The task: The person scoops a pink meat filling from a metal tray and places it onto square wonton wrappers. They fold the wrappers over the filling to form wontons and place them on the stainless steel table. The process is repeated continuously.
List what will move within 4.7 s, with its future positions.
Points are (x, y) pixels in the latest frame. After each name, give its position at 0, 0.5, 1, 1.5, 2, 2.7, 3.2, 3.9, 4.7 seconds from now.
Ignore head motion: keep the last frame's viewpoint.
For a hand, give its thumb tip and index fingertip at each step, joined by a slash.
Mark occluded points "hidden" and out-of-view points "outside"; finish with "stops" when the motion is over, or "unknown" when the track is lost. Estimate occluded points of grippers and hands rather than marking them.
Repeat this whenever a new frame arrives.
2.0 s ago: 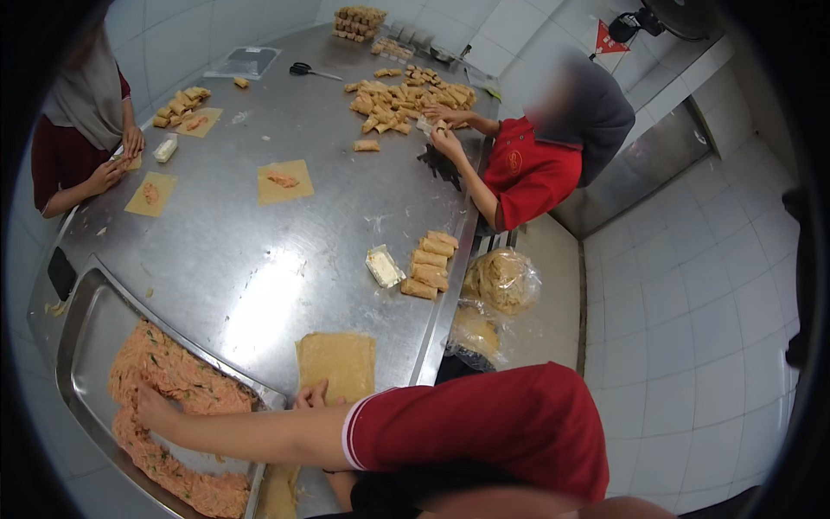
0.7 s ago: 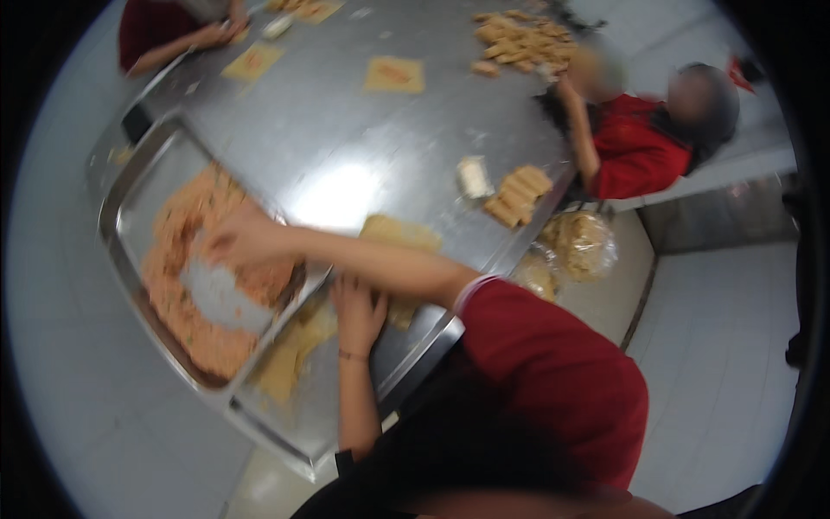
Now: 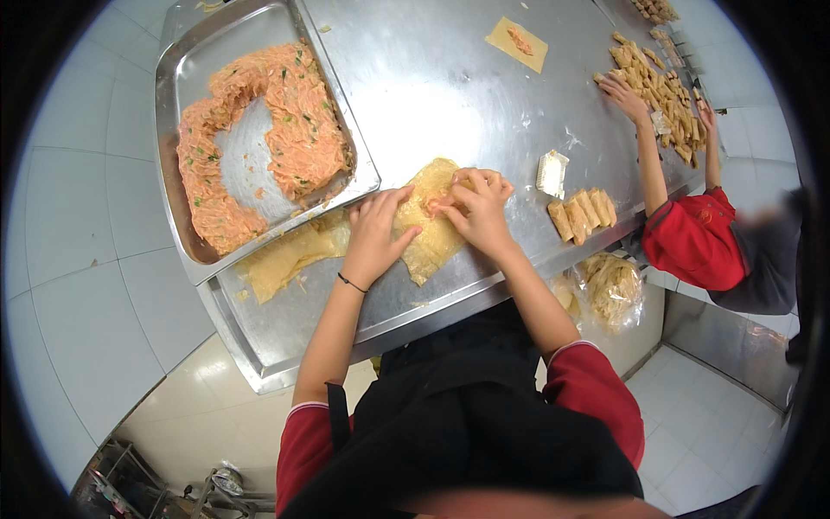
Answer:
square yellow wonton wrapper: (432, 221) (434, 220) (461, 131) (517, 31) stops
square yellow wonton wrapper: hidden hidden hidden (481, 77) (498, 77) (434, 203) (436, 224) stops
portion of pink meat filling: (438, 205) (435, 202) (460, 124) hidden hidden hidden hidden hidden hidden
left hand: (417, 230)/(409, 188) (419, 230)/(412, 188) (427, 238)/(429, 208) (430, 237)/(431, 209) (428, 237)/(431, 210) (427, 228)/(432, 215) (432, 227)/(438, 215) (433, 224)/(442, 210) (435, 217)/(440, 199)
right hand: (448, 204)/(442, 196) (451, 206)/(446, 186) (469, 127)/(464, 115) (316, 100)/(297, 92) (496, 101)/(498, 102) (411, 129)/(400, 118) (236, 107)/(228, 105) (248, 112)/(252, 117) (251, 131)/(240, 136)

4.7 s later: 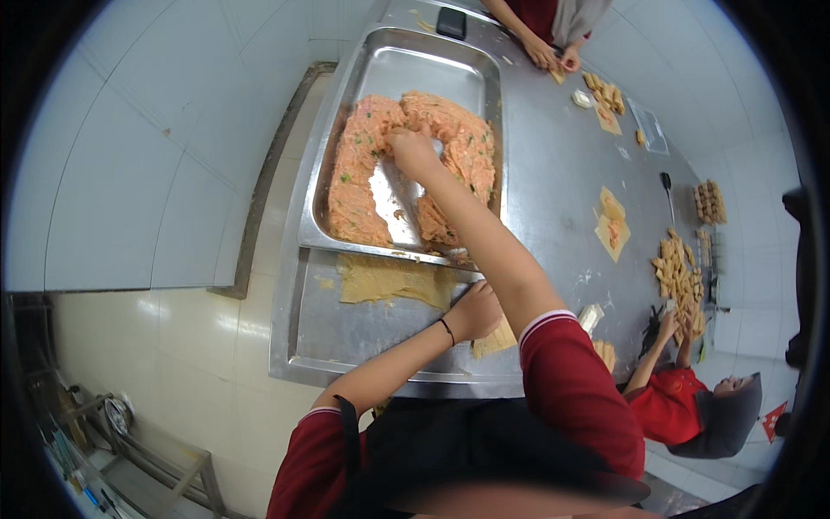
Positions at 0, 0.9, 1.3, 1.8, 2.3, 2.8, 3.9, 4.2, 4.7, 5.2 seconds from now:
square yellow wonton wrapper: (494, 336) (494, 336) (494, 336) (494, 336) (494, 336) (494, 336) (572, 252) (595, 240) stops
portion of pink meat filling: (393, 140) (508, 301) (501, 300) (509, 302) (506, 301) (506, 301) (571, 252) (597, 240) stops
left hand: (500, 313)/(512, 302) (488, 316)/(497, 266) (488, 316)/(497, 266) (489, 316)/(496, 267) (488, 316)/(496, 268) (489, 317)/(498, 270) (491, 316)/(500, 299) (497, 314)/(502, 301) stops
right hand: (401, 155)/(390, 151) (524, 299)/(527, 295) (502, 309)/(504, 292) (521, 312)/(530, 293) (534, 311)/(536, 304) (540, 230)/(545, 226) (558, 252)/(557, 241) (467, 180)/(462, 165) (401, 125)/(394, 126) (403, 128)/(402, 133)

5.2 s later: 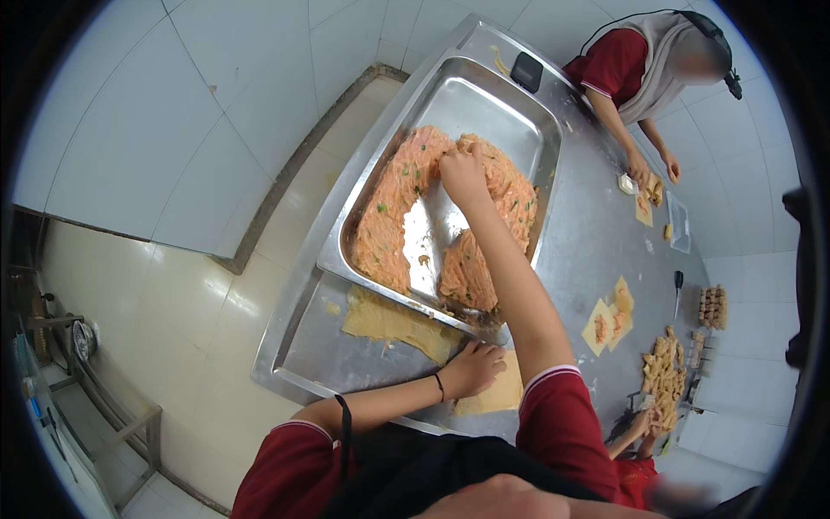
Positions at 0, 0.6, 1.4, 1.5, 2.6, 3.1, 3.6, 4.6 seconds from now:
portion of pink meat filling: hidden (441, 177) (523, 378) (527, 377) (501, 363) (505, 368) (505, 368) hidden
left hand: (492, 380)/(500, 368) (489, 376)/(502, 363) (482, 376)/(499, 351) (480, 375)/(497, 352) (476, 378)/(499, 345) (482, 374)/(503, 340) (476, 384)/(504, 342) (472, 386)/(490, 353)
right hand: (451, 167)/(449, 172) (450, 188)/(448, 192) (519, 387)/(518, 382) (522, 386)/(522, 381) (501, 373)/(503, 363) (525, 357)/(530, 347) (446, 179)/(442, 161) (430, 175)/(428, 181)

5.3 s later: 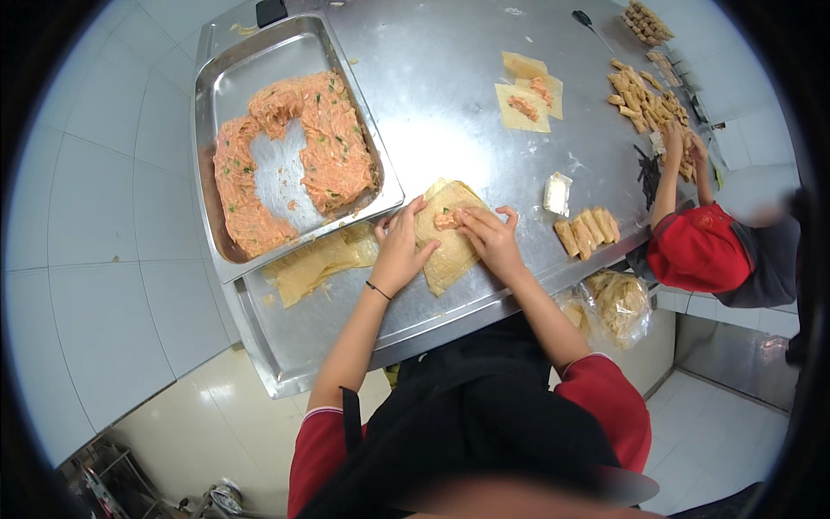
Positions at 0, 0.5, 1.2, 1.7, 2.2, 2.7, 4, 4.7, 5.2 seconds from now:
square yellow wonton wrapper: (447, 234) (447, 234) (447, 234) (447, 234) (447, 234) (528, 140) (540, 135) stops
portion of pink meat filling: (447, 219) (446, 219) (450, 219) (453, 219) (445, 219) (519, 136) (540, 130) stops
left hand: (438, 244)/(420, 198) (440, 246)/(425, 202) (449, 245)/(436, 213) (444, 247)/(428, 201) (437, 246)/(420, 200) (442, 266)/(440, 245) (652, 119)/(666, 95) (763, 280)/(773, 270) unknown
right hand: (462, 230)/(459, 215) (447, 212)/(435, 197) (264, 161)/(258, 165) (336, 158)/(320, 159) (456, 223)/(452, 210) (511, 160)/(504, 143) (500, 189)/(497, 178) (507, 187)/(502, 176) (506, 187)/(502, 176)

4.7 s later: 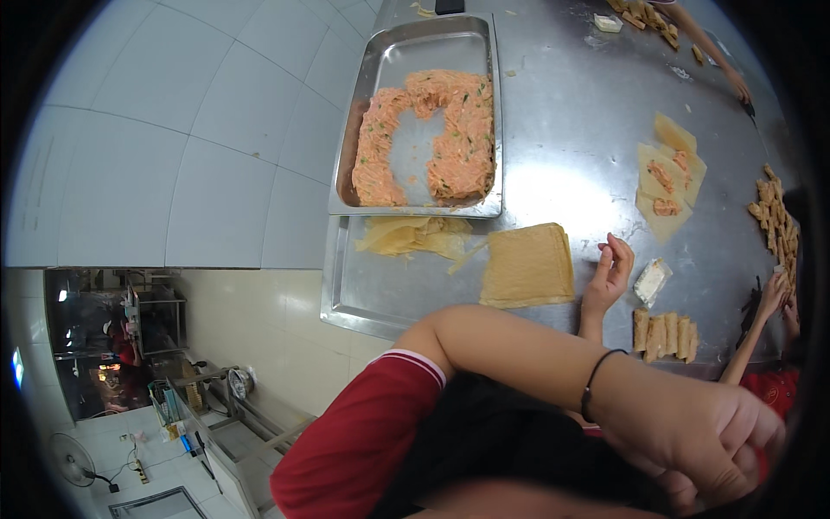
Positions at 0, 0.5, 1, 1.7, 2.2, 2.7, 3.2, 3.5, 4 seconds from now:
right hand: (607, 249)/(607, 236) (607, 249)/(607, 237) (608, 248)/(608, 235) (606, 220)/(606, 207) (433, 135)/(423, 118) (403, 118)/(397, 119) (388, 127)/(379, 122) (392, 130)/(381, 130) (394, 142)/(383, 143)

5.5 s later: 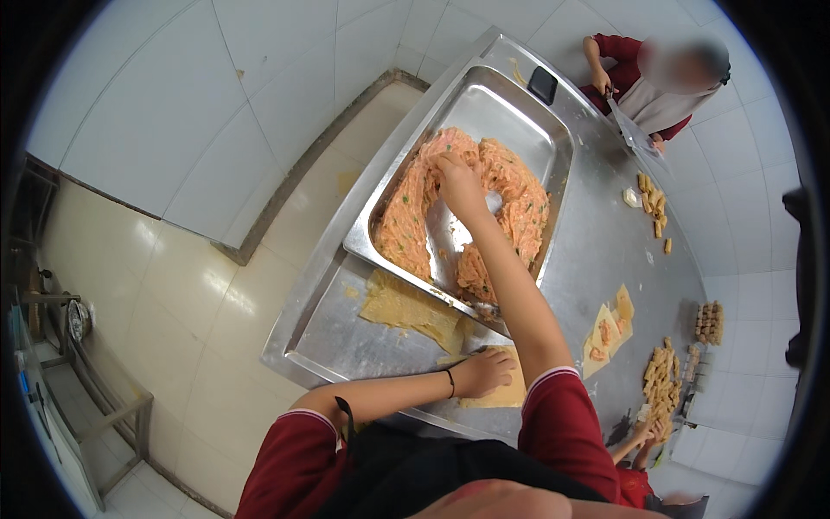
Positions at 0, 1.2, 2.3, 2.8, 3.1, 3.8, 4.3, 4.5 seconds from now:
portion of pink meat filling: hidden hidden hidden (452, 176) (444, 189) (503, 271) (500, 367) (504, 368)
left hand: (495, 388)/(506, 383) (497, 390)/(506, 385) (497, 387)/(509, 382) (495, 383)/(510, 379) (497, 384)/(508, 380) (483, 372)/(501, 362) (484, 368)/(508, 342) (484, 367)/(506, 342)
right hand: (440, 173)/(433, 160) (460, 186)/(454, 184) (462, 175)/(458, 179) (458, 190)/(450, 184) (453, 197)/(445, 190) (508, 289)/(506, 274) (508, 371)/(512, 366) (508, 377)/(516, 364)

